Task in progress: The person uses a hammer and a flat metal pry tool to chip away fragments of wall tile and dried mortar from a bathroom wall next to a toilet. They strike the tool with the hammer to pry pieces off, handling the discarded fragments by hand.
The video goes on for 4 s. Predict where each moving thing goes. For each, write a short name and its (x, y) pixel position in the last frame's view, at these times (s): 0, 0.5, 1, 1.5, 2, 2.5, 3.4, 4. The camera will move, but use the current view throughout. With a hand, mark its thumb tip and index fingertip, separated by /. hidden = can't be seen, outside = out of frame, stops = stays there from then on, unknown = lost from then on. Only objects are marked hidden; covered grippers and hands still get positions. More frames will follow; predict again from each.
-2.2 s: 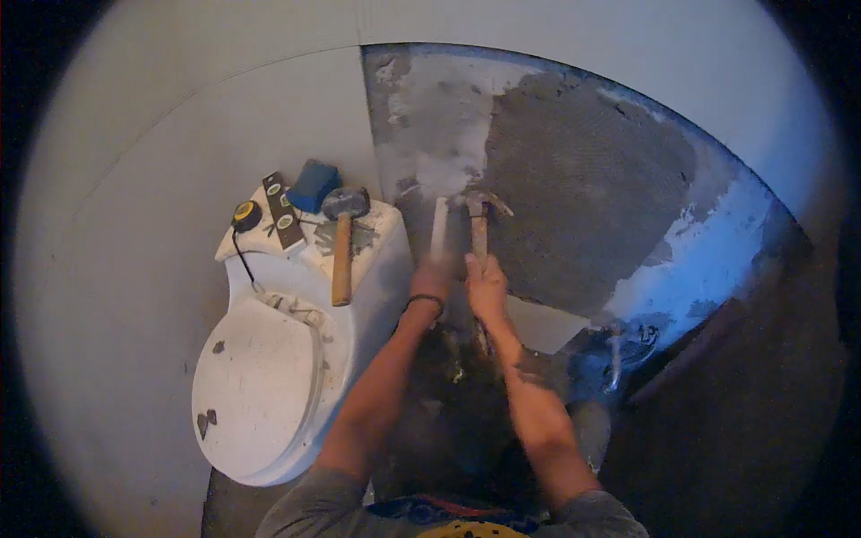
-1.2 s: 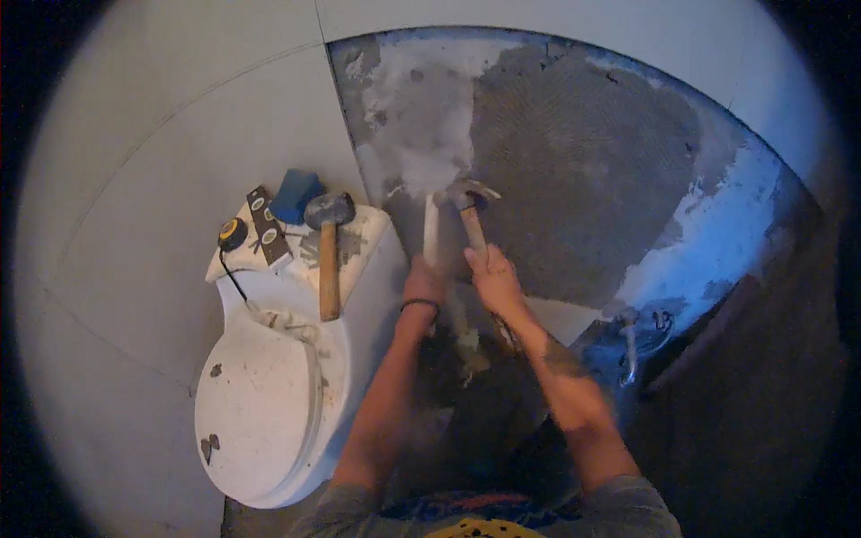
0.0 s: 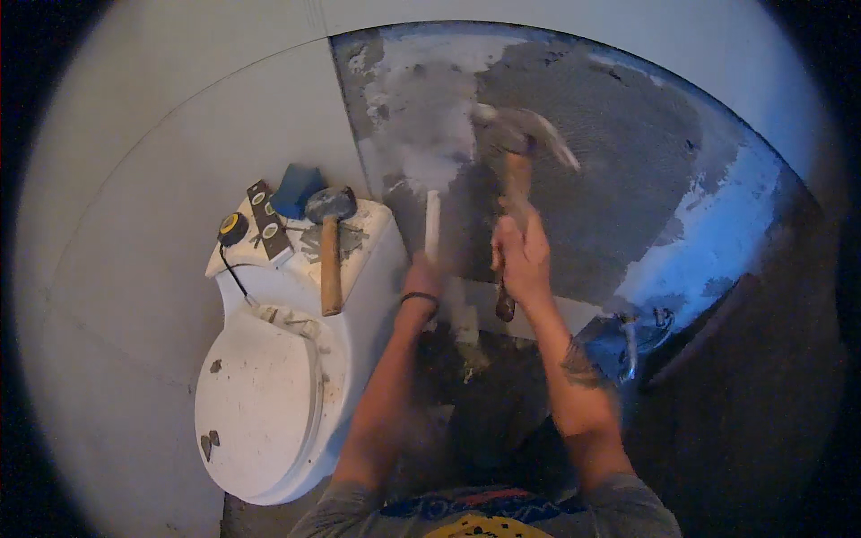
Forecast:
claw hammer with wooden handle: (518, 188) (515, 221) (510, 241) (483, 214) (510, 213) (510, 213) (476, 224) (473, 227)
white stick-shaped chisel tool: (432, 242) (429, 249) (432, 242) (439, 232) (440, 231) (444, 268) (422, 243) (429, 239)
left hand: (441, 253)/(426, 258) (438, 260)/(426, 258) (441, 255)/(430, 250) (449, 246)/(434, 248) (449, 248)/(437, 248) (455, 278)/(441, 277) (436, 251)/(425, 255) (442, 249)/(431, 257)
right hand: (498, 222)/(496, 221) (502, 245)/(506, 249) (507, 267)/(508, 273) (477, 231)/(478, 241) (495, 221)/(496, 224) (500, 234)/(505, 247) (468, 242)/(475, 246) (474, 247)/(483, 242)

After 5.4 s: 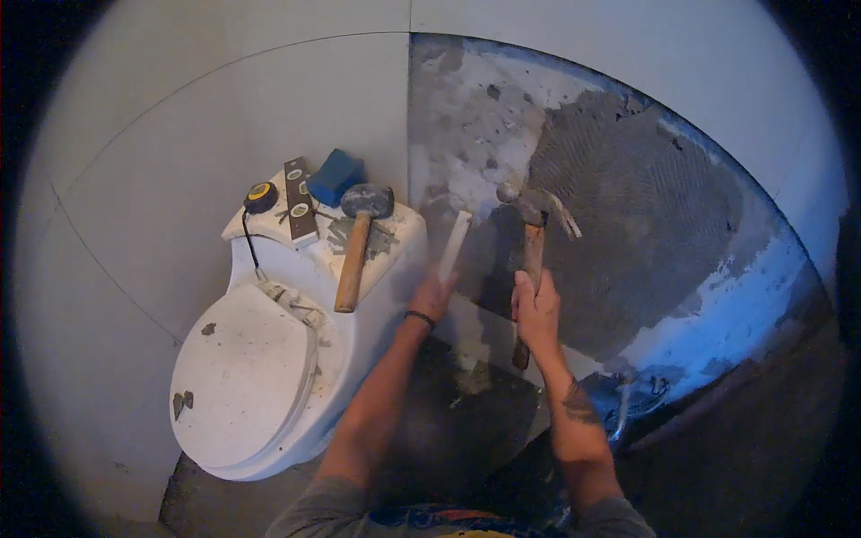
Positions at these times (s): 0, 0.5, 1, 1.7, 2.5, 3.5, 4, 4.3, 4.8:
claw hammer with wooden handle: (533, 253) (522, 257) (489, 252) (489, 239) (483, 245) (515, 250) (456, 188) (468, 188) (485, 175)
white stick-shaped chisel tool: (449, 258) (443, 255) (447, 253) (445, 257) (430, 252) (434, 239) (416, 236) (413, 235) (409, 233)
left hand: (455, 271)/(443, 263) (450, 269)/(439, 266) (457, 266)/(449, 274) (455, 264)/(449, 273) (442, 262)/(432, 272) (438, 240)/(444, 250) (419, 223)/(428, 244) (416, 223)/(421, 243) (409, 225)/(426, 242)
right hand: (522, 270)/(525, 279) (497, 272)/(502, 276) (483, 278)/(496, 277) (483, 262)/(498, 253) (482, 254)/(494, 255) (508, 273)/(517, 271) (466, 214)/(484, 200) (475, 214)/(484, 195) (492, 202)/(509, 202)

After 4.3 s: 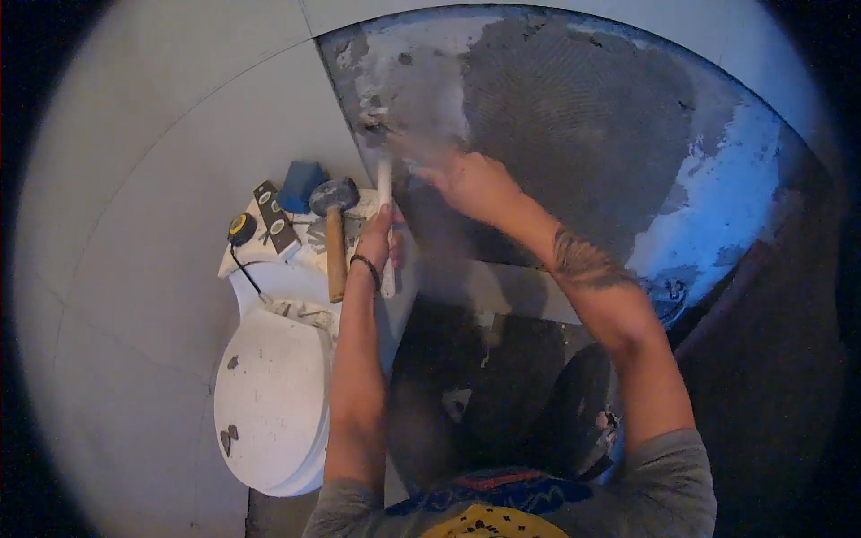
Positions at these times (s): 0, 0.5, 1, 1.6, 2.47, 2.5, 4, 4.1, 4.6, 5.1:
claw hammer with wooden handle: (414, 152) (423, 135) (479, 199) (445, 213) (480, 207) (480, 208) (497, 185) (497, 201) (517, 206) (494, 202)
white stick-shaped chisel tool: (386, 213) (380, 212) (407, 213) (409, 216) (416, 209) (422, 205) (441, 216) (443, 230) (429, 225) (428, 223)
left hand: (384, 201)/(397, 217) (377, 204)/(399, 215) (411, 221)/(405, 229) (413, 221)/(413, 228) (420, 212)/(418, 217) (424, 210)/(423, 216) (442, 222)/(437, 231) (448, 237)/(441, 246) (436, 234)/(428, 240) (437, 226)/(432, 238)
right hand: (428, 173)/(433, 153) (436, 156)/(455, 151) (468, 225)/(476, 226) (451, 230)/(464, 224) (468, 226)/(479, 224) (471, 224)/(481, 220) (486, 209)/(502, 202) (488, 229)/(502, 226) (498, 234)/(505, 241) (473, 222)/(483, 226)

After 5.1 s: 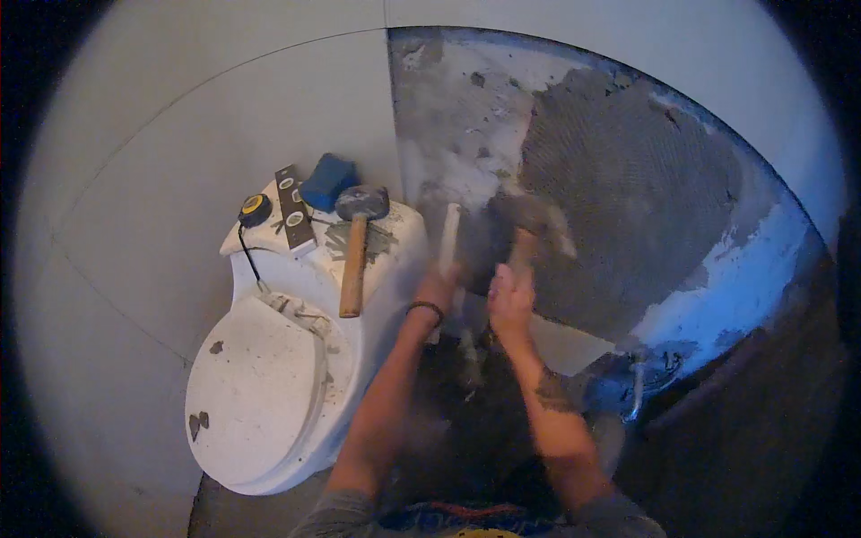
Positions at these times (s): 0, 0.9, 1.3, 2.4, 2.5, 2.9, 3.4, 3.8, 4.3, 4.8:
claw hammer with wooden handle: (522, 249) (499, 238) (515, 241) (483, 251) (511, 252) (503, 250) (485, 243) (502, 248) (478, 249) (481, 278)
white stick-shaped chisel tool: (447, 253) (435, 255) (435, 267) (431, 264) (434, 262) (440, 258) (434, 260) (432, 260) (434, 262) (424, 279)
left hand: (456, 259)/(447, 268) (449, 261)/(434, 265) (448, 280)/(439, 289) (441, 267)/(429, 275) (446, 264)/(434, 273) (452, 261)/(440, 267) (450, 265)/(438, 270) (449, 263)/(438, 272) (451, 267)/(438, 271) (437, 284)/(425, 285)
right hand: (497, 266)/(505, 271) (489, 257)/(495, 259) (507, 262)/(514, 263) (476, 270)/(485, 273) (490, 269)/(491, 272) (487, 271)/(495, 267) (480, 261)/(488, 262) (484, 265)/(487, 258) (474, 269)/(487, 264) (471, 297)/(473, 294)

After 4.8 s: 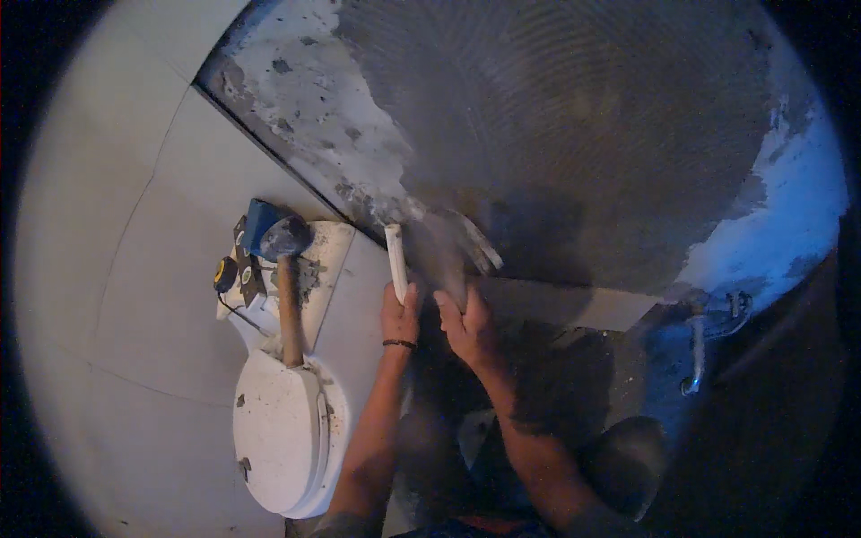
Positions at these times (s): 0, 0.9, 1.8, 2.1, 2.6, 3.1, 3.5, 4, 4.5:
claw hammer with wooden handle: (451, 265) (479, 260) (485, 255) (503, 251) (460, 266) (473, 255) (433, 257) (452, 280) (445, 256)
white stick-shaped chisel tool: (400, 278) (432, 343) (403, 327) (401, 274) (397, 264) (408, 254) (402, 256) (393, 262) (389, 269)
left hand: (413, 282)/(406, 284) (448, 351)/(437, 350) (417, 340)/(411, 334) (406, 287)/(402, 279) (400, 278)/(397, 275) (412, 268)/(409, 269) (407, 270)/(406, 273) (400, 271)/(397, 272) (397, 275)/(396, 279)
right hand: (442, 293)/(448, 286) (459, 278)/(474, 255) (469, 273)/(482, 254) (480, 277)/(492, 272) (450, 296)/(456, 297) (447, 280)/(457, 274) (430, 277)/(445, 269) (426, 292)/(441, 270) (433, 281)/(445, 274)

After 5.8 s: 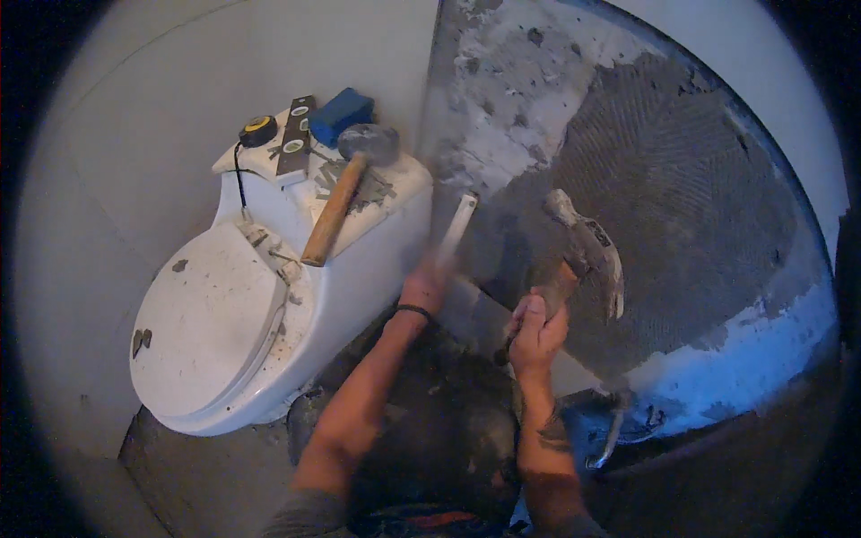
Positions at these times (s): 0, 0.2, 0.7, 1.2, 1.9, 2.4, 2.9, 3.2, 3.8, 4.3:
claw hammer with wooden handle: (562, 277) (551, 270) (505, 241) (555, 277) (548, 281) (552, 284) (504, 285) (508, 284) (497, 226) (537, 226)
white stick-shaped chisel tool: (452, 238) (458, 236) (452, 235) (440, 237) (421, 300) (433, 243) (436, 245) (444, 243) (445, 237) (452, 233)
left hand: (449, 258)/(440, 252) (458, 255)/(443, 252) (459, 253)/(447, 256) (449, 259)/(439, 253) (424, 320)/(411, 317) (436, 258)/(426, 249) (436, 261)/(425, 254) (446, 256)/(437, 256) (453, 245)/(440, 249) (462, 241)/(449, 245)
right hand: (534, 293)/(533, 289) (520, 275)/(521, 274) (504, 262)/(514, 267) (533, 294)/(531, 295) (529, 299)/(531, 292) (534, 298)/(533, 295) (494, 302)/(499, 308) (495, 301)/(499, 307) (488, 242)/(497, 247) (523, 238)/(525, 244)

